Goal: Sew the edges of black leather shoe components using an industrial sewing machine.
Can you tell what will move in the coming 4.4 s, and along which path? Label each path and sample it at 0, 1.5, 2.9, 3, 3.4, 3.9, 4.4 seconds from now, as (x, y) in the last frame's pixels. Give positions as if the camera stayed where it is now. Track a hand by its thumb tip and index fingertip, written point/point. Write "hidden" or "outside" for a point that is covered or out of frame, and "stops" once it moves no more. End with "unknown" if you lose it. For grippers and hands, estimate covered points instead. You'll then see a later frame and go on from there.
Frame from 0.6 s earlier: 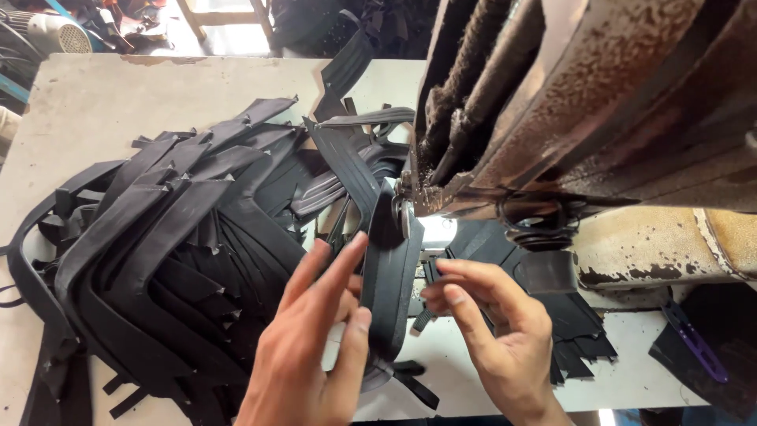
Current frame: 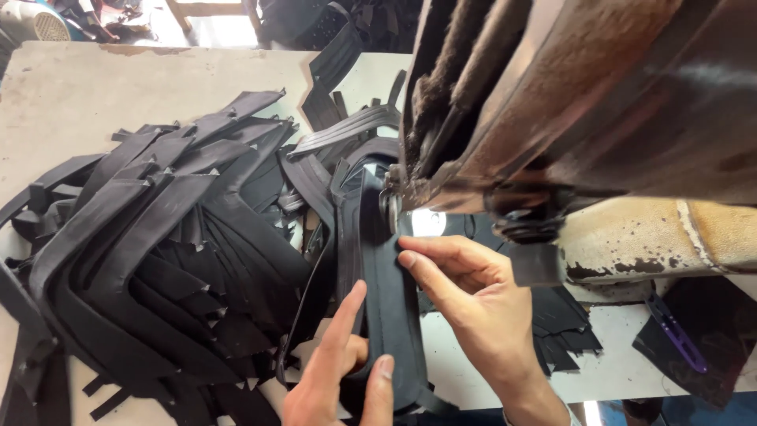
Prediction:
black leather shoe piece: (390, 290) (386, 263) (377, 237) (391, 245) (398, 236) (395, 227) (399, 284)
left hand: (379, 363)/(349, 289) (377, 249)/(378, 221) (376, 239)/(365, 193) (381, 232)/(369, 195) (384, 224)/(379, 191) (360, 226)/(361, 160) (391, 266)/(379, 212)
right hand: (413, 265)/(404, 243) (441, 249)/(436, 230) (417, 260)/(408, 242) (438, 242)/(432, 225) (406, 135)/(396, 115) (470, 197)/(465, 174) (407, 391)/(416, 366)

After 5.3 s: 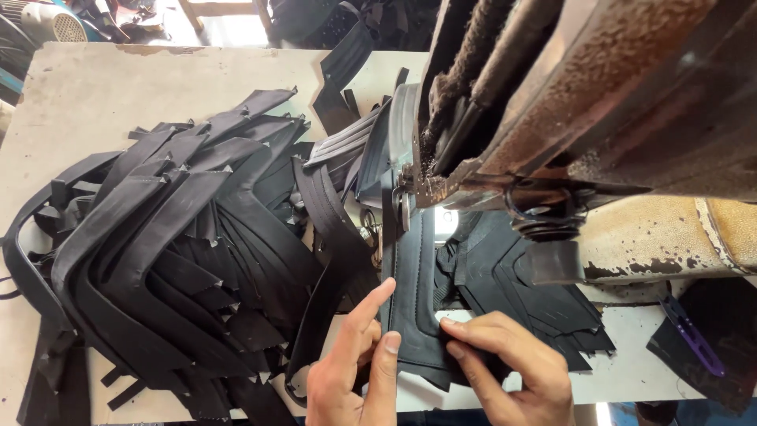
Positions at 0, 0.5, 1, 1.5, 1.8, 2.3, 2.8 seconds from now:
black leather shoe piece: (414, 290) (418, 248) (423, 243) (408, 275) (408, 256) (401, 172) (383, 139)
left hand: (389, 338)/(380, 285) (397, 285)/(389, 234) (391, 225)/(399, 195) (389, 303)/(380, 249) (386, 314)/(381, 262) (398, 238)/(391, 209) (338, 384)/(334, 365)
right hand: (454, 347)/(451, 320) (464, 273)/(458, 246) (458, 263)/(456, 223) (420, 314)/(439, 249) (419, 314)/(439, 248) (427, 266)/(441, 212) (492, 323)/(518, 275)

